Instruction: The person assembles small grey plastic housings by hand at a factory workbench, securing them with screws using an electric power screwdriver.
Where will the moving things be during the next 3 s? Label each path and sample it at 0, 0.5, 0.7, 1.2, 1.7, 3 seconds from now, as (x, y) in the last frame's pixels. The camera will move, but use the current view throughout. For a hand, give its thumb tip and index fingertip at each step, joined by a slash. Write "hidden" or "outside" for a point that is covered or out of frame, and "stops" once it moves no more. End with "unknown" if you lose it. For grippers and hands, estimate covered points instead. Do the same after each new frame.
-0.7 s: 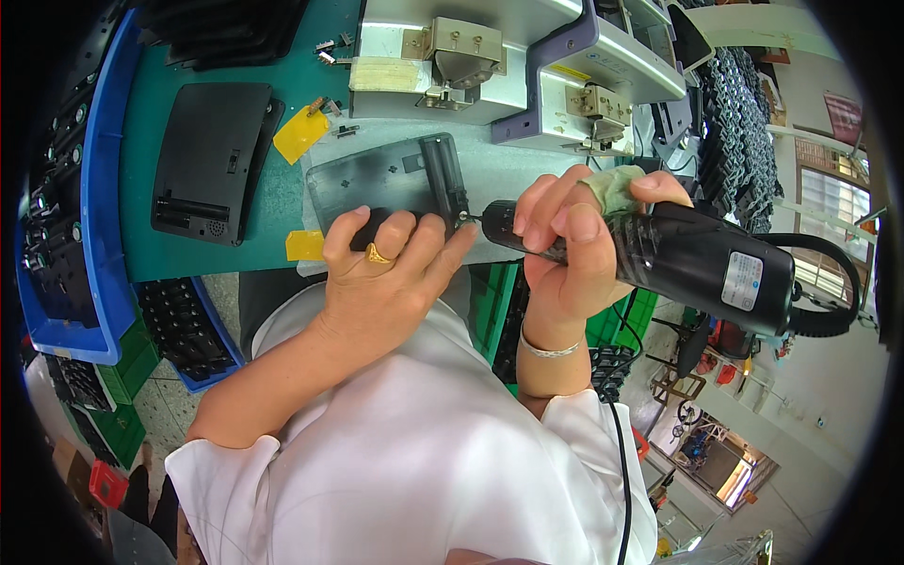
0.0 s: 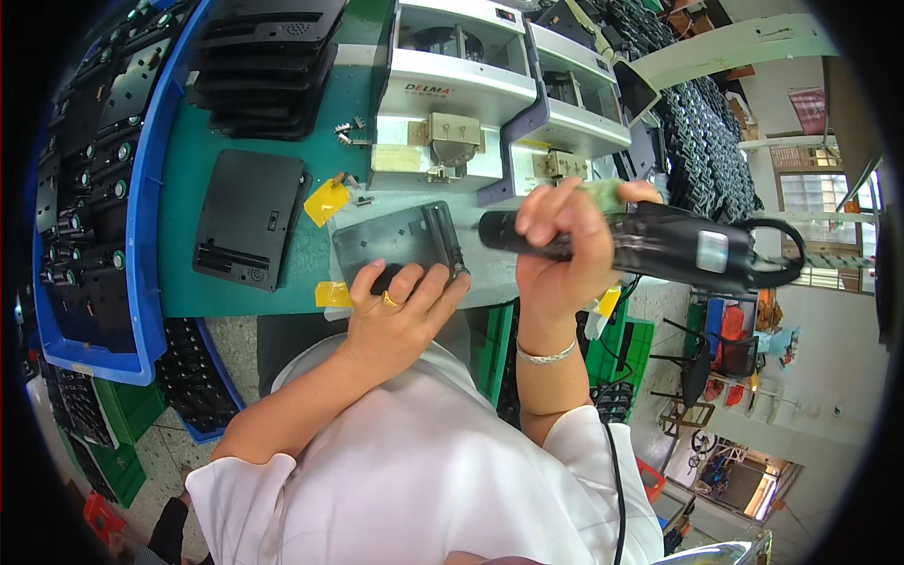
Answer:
black electric screwdriver: (643, 244) (637, 183) (633, 154) (658, 189) (622, 281) (627, 271)
left hand: (434, 304)/(455, 282) (434, 296)/(455, 278) (433, 298)/(458, 281) (426, 293)/(434, 274) (428, 295)/(454, 281) (443, 280)/(461, 268)
right hand: (583, 207)/(630, 178) (556, 123)/(613, 104) (541, 110)/(604, 93) (558, 170)/(608, 130) (531, 271)/(583, 234) (572, 246)/(599, 216)

